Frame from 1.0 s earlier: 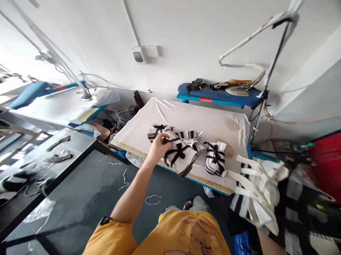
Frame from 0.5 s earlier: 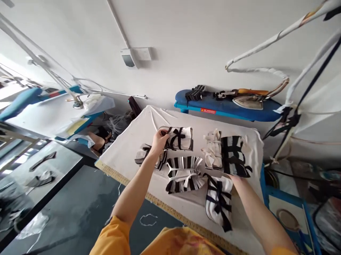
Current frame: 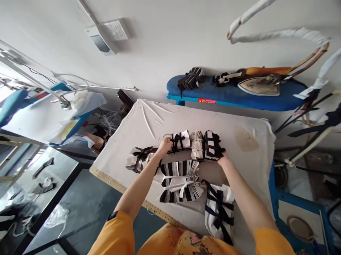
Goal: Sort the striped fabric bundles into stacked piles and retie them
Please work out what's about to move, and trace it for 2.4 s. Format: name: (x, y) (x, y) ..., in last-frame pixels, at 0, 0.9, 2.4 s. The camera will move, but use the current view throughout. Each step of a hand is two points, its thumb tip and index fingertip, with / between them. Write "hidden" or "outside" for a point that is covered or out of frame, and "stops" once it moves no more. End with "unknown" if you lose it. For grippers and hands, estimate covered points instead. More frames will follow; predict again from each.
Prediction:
white and black fabric bundle with black tie: (180, 142) (182, 208) hidden
striped fabric bundle with cream ties: (207, 146) (216, 213) hidden
left hand: (174, 142)/(172, 139) outside unknown

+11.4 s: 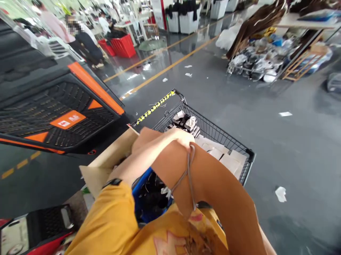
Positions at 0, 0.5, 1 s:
brown cardboard pattern with cord: hidden (230, 166) (222, 161)

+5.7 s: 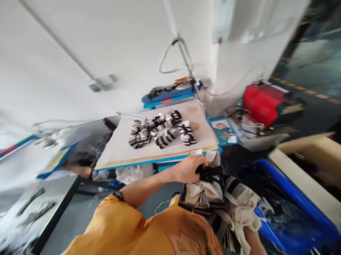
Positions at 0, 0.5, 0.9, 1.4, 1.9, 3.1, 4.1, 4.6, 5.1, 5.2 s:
beige and black fabric bundle with black tie: (204, 186) (111, 160) (111, 146) (115, 146) (115, 146) (115, 146) (115, 146) (115, 146) hidden hidden
grey-striped fabric bundle with cream ties: hidden (138, 159) (132, 154) (127, 149) (127, 149) (127, 149) (127, 149) (127, 149) hidden hidden
left hand: (197, 175)/(204, 171) (102, 153)/(107, 149) (105, 146)/(108, 144) (111, 146)/(114, 143) (175, 239)/(180, 247) unknown

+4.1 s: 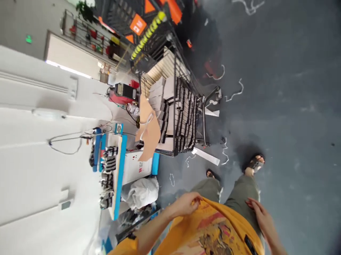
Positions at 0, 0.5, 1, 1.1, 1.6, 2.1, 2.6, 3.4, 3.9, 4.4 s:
left hand: (196, 204)/(203, 202) (161, 219)/(166, 217) unknown
right hand: (252, 201)/(247, 199) (201, 194)/(204, 193) (163, 175)/(171, 172) (160, 158)/(167, 156) (168, 100)/(165, 94) (172, 95)/(170, 91) (167, 81)/(168, 82) (170, 82)/(169, 84) (171, 82)/(172, 84) (173, 81)/(173, 84)

